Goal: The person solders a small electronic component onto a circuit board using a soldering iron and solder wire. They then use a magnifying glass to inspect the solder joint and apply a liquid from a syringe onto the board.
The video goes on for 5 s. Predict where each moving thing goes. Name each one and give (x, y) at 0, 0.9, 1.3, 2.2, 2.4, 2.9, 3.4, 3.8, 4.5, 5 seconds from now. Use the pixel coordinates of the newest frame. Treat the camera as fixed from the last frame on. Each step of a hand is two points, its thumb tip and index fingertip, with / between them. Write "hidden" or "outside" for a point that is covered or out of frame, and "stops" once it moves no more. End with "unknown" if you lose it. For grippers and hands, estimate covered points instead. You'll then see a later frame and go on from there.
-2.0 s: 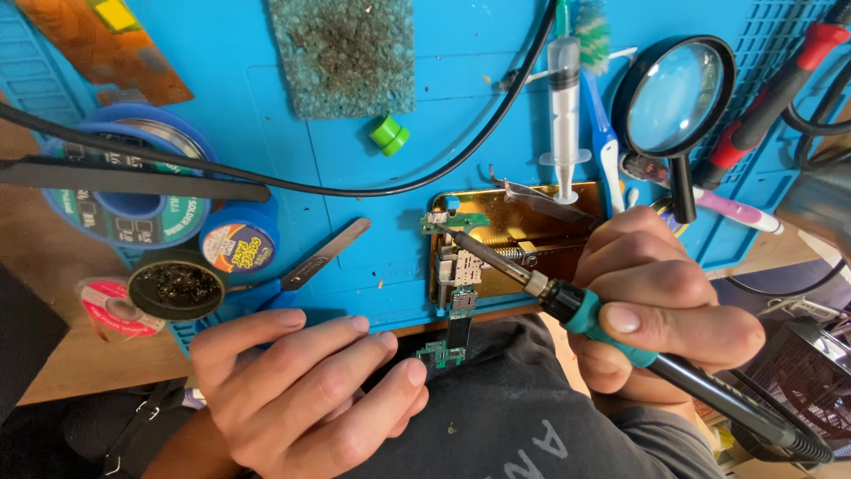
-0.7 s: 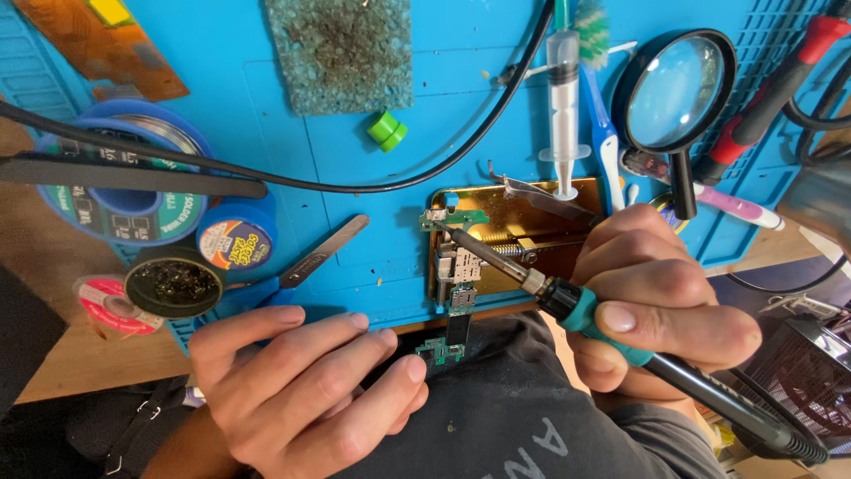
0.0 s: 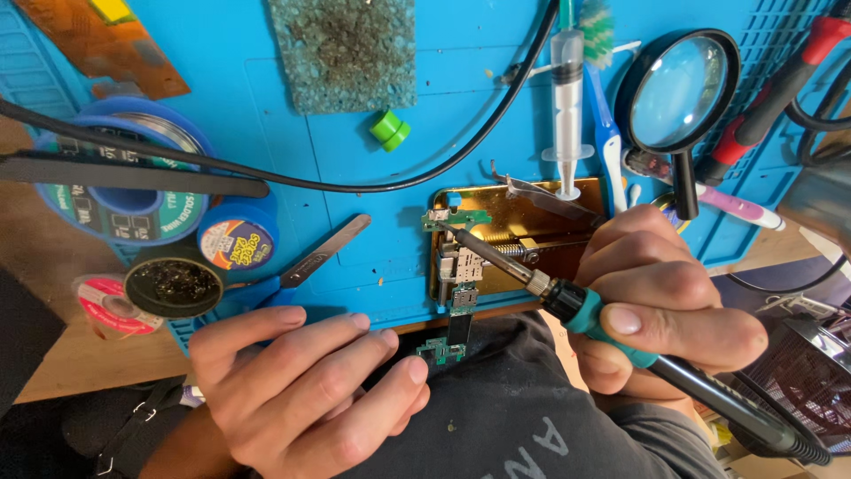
soldering iron with teal grip: (593, 318) (590, 320) (591, 320) (599, 323) (595, 321) (607, 328) (594, 323) (594, 324) (595, 326) (690, 332)
right hand: (594, 352)/(638, 326) (594, 352)/(638, 327) (596, 355)/(637, 329) (601, 360)/(646, 331) (599, 358)/(644, 332) (606, 360)/(656, 338) (602, 362)/(641, 332) (603, 365)/(642, 335) (601, 364)/(642, 338) (682, 381)/(737, 333)

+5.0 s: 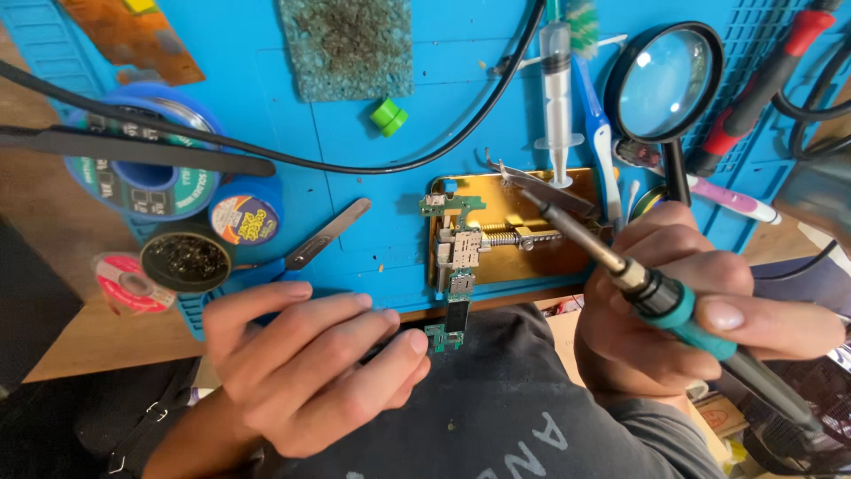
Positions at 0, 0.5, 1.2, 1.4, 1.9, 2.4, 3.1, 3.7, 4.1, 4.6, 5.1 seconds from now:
soldering iron with teal grip: (672, 306) (670, 397) (690, 394) (691, 403) (679, 421) (611, 417) (651, 344) (682, 315) (608, 312) (605, 296) (593, 290)
red spool of copper desoldering wick: (133, 283) (133, 283) (133, 283) (122, 267) (150, 264) (315, 334) (337, 354) (373, 263) (346, 281) stops
left hand: (421, 360)/(417, 344) outside/(425, 446) (144, 401)/(158, 393) (131, 400)/(147, 387) (152, 349)/(175, 348) (323, 424)/(324, 407) (424, 408)/(431, 405) (396, 307)/(402, 308) (405, 254)/(396, 261) (396, 249)/(410, 245) (381, 241)/(402, 238)
right hand: (665, 354)/(715, 305) (634, 438)/(684, 415) (711, 461)/(705, 398) (700, 474)/(695, 410) (682, 477)/(669, 441) (496, 438)/outside (506, 405)/(612, 416) (695, 407)/(736, 287) (626, 355)/(654, 306) (629, 324)/(654, 294) (619, 320)/(639, 290)

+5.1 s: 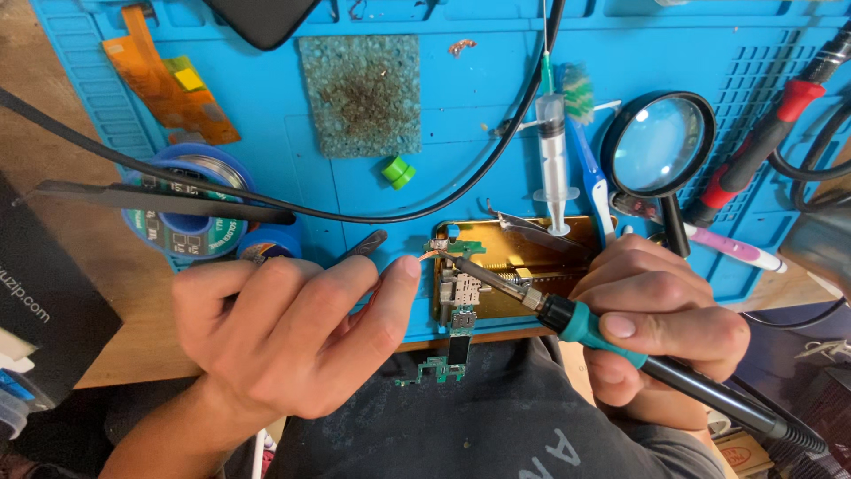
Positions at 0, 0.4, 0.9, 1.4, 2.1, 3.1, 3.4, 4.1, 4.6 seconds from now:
soldering iron with teal grip: (586, 327) (581, 329) (574, 336) (573, 340) (573, 341) (585, 337) (578, 336) stops
right hand: (610, 358)/(629, 330) (600, 365)/(624, 332) (586, 376)/(612, 342) (586, 384)/(612, 349) (580, 384)/(606, 349) (601, 378)/(625, 343) (590, 377)/(618, 343) (590, 384)/(621, 348) (590, 386)/(619, 350)

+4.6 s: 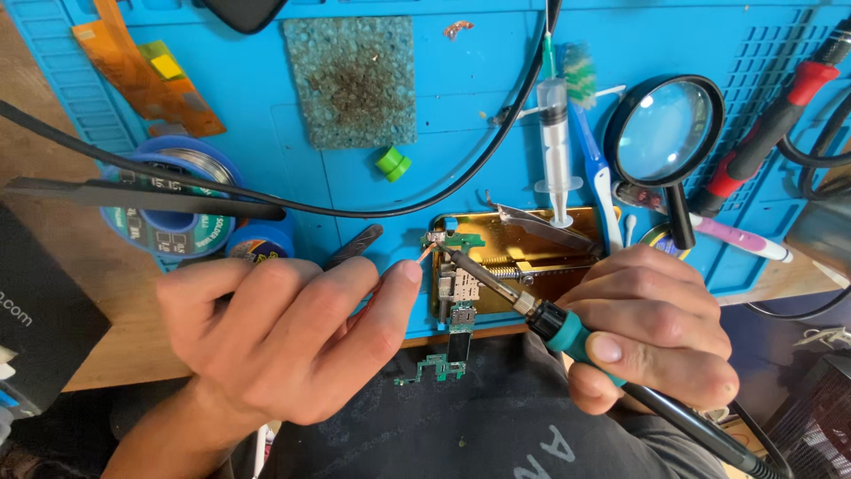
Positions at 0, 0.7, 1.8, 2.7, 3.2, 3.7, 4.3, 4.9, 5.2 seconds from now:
soldering iron with teal grip: (576, 338) (574, 339) (576, 338) (632, 357) (608, 346) (593, 344) (576, 337) (567, 342) (567, 345)
red spool of copper desoldering wick: (360, 309) (358, 310) (362, 306) (378, 317) (359, 307) stops
left hand: (391, 283)/(410, 279) (386, 284)/(405, 282) (387, 287)/(405, 284) (399, 308)/(412, 293) (381, 284)/(404, 279) (386, 274)/(408, 275) (378, 273)/(407, 275) (388, 266)/(410, 267) (397, 263)/(408, 267)
right hand: (589, 385)/(619, 348) (587, 387)/(615, 348) (591, 389)/(619, 348) (656, 409)/(690, 363) (632, 393)/(659, 355) (605, 375)/(638, 350) (591, 376)/(620, 345) (576, 383)/(609, 351) (576, 389)/(609, 355)

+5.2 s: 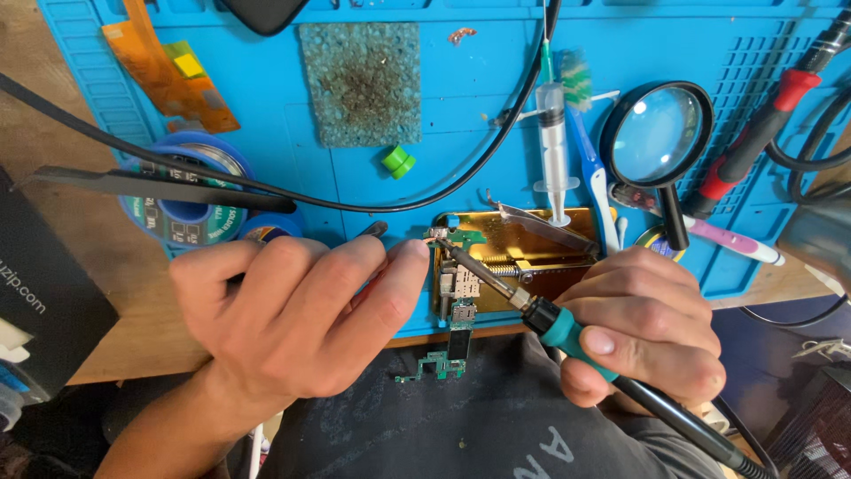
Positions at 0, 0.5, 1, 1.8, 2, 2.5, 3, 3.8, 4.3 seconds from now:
left hand: (406, 250)/(415, 255) (405, 249)/(414, 254) (404, 245)/(409, 254) (408, 256)/(417, 259) (398, 263)/(414, 265) (383, 262)/(411, 264) (403, 248)/(413, 256) (402, 251)/(413, 256) (387, 258)/(411, 260)
right hand: (577, 376)/(609, 342) (574, 375)/(609, 324) (564, 361)/(599, 341) (571, 372)/(610, 344) stops

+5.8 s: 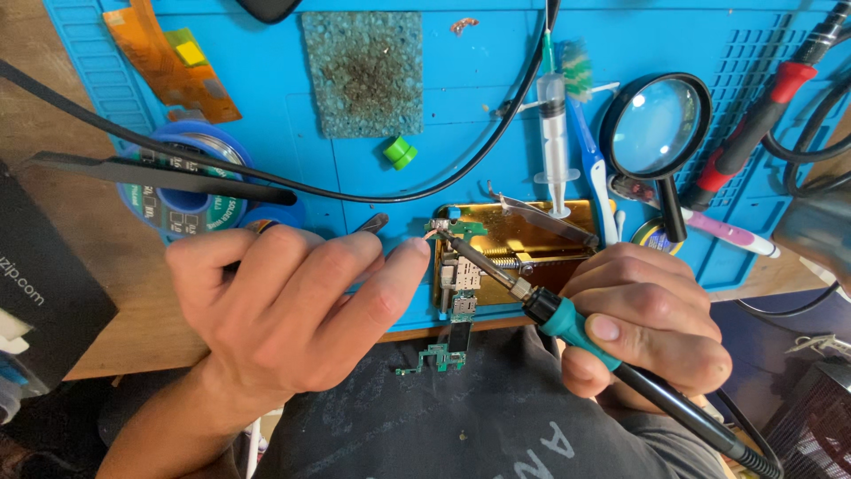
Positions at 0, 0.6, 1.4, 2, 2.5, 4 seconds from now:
soldering iron with teal grip: (568, 323) (568, 326) (571, 332) (572, 332) (567, 329) (685, 342)
red spool of copper desoldering wick: (364, 282) (367, 281) (354, 299) (353, 302) (355, 296) (338, 274)
left hand: (395, 250)/(415, 253) (393, 244)/(415, 254) (405, 251)/(414, 259) (400, 252)/(417, 257) (405, 247)/(419, 254) (379, 233)/(359, 255)
right hand: (578, 358)/(617, 335) (574, 362)/(615, 334) (578, 365)/(608, 331) (579, 366)/(606, 333) (575, 362)/(604, 333) (701, 427)/(728, 349)

